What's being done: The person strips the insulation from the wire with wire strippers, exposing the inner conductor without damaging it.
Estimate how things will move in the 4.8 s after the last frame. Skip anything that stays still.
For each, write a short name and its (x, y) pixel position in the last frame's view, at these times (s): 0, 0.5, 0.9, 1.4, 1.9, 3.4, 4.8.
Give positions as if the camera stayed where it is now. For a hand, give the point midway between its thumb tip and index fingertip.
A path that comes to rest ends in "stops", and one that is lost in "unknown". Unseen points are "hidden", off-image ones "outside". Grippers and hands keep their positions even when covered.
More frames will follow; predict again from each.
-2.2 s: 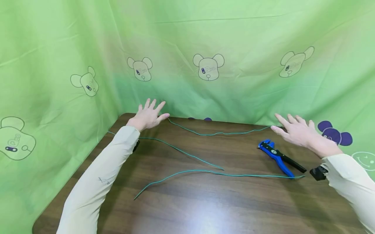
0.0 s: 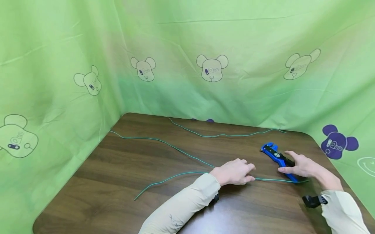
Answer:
blue and black wire stripper: (279, 158) (280, 157) (282, 158) (286, 153) (289, 137) (281, 130) (269, 133)
green wire: (218, 175) (218, 175) (212, 175) (209, 173) (201, 173) (186, 155) (172, 148)
left hand: (263, 175) (267, 181) (262, 181) (260, 179) (259, 175) (235, 139) (219, 130)
right hand: (293, 160) (296, 164) (297, 161) (297, 160) (301, 144) (279, 134) (266, 142)

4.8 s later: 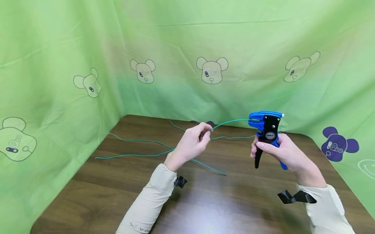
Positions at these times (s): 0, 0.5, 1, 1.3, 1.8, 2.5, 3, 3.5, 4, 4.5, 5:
blue and black wire stripper: (270, 136) (268, 137) (266, 134) (265, 135) (264, 135) (283, 131) (280, 133) (276, 134) (271, 133) (265, 138) (257, 141)
green wire: (172, 151) (173, 152) (172, 151) (170, 153) (166, 151) (159, 149) (163, 155) (165, 160) (164, 168) (162, 170) (161, 170)
left hand: (219, 132) (219, 135) (220, 134) (219, 132) (216, 132) (208, 129) (213, 136) (217, 148) (219, 165) (220, 179) (226, 175)
right hand: (266, 145) (263, 148) (260, 144) (260, 143) (260, 145) (275, 140) (275, 142) (275, 142) (277, 139) (277, 145) (265, 148)

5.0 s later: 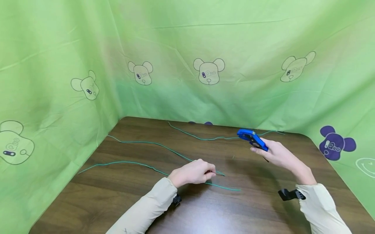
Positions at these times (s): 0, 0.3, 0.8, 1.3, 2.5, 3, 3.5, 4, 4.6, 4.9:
blue and black wire stripper: (255, 141) (254, 142) (256, 142) (254, 143) (250, 143) (248, 143) (247, 143) (245, 145) (239, 147) (238, 148)
left hand: (224, 176) (226, 170) (224, 166) (220, 169) (220, 158) (218, 150) (218, 146) (217, 143) (215, 140) (214, 138)
right hand: (263, 148) (261, 148) (261, 150) (260, 152) (256, 149) (254, 148) (252, 149) (248, 152) (241, 155) (239, 156)

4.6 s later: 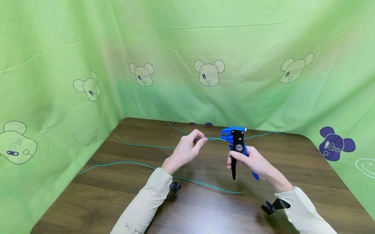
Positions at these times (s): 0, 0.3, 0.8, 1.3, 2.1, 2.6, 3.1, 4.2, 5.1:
blue and black wire stripper: (239, 148) (239, 148) (238, 150) (237, 150) (239, 151) (242, 147) (242, 147) (243, 146) (261, 139)
right hand: (241, 155) (239, 156) (238, 158) (237, 159) (239, 161) (242, 158) (242, 158) (244, 157) (257, 147)

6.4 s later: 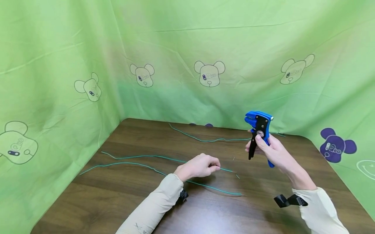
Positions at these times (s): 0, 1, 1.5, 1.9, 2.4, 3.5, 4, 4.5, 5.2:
blue and black wire stripper: (260, 135) (277, 130) (275, 130) (273, 132) (268, 136) stops
green wire: (224, 139) (224, 139) (224, 139) (224, 139) (226, 139) (227, 140) (226, 147) (227, 148) (224, 143)
left hand: (229, 169) (236, 174) (239, 152) (237, 143) (234, 141) (241, 140) (245, 147) (248, 150) (243, 146)
right hand: (262, 133) (273, 134) (271, 135) (271, 137) (268, 141) stops

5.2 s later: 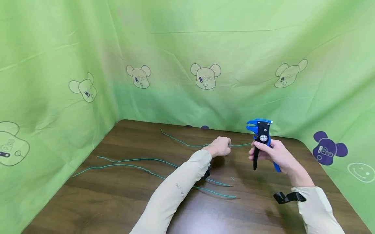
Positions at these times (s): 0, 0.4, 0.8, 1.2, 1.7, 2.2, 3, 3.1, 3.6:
blue and black wire stripper: (263, 139) (266, 138) (267, 137) (270, 137) (272, 136) (275, 136) (272, 138) stops
green wire: (219, 145) (214, 142) (207, 139) (201, 138) (195, 136) (193, 134) (190, 134) stops
left hand: (238, 149) (239, 143) (232, 142) (223, 141) (218, 137) (211, 137) (203, 137) stops

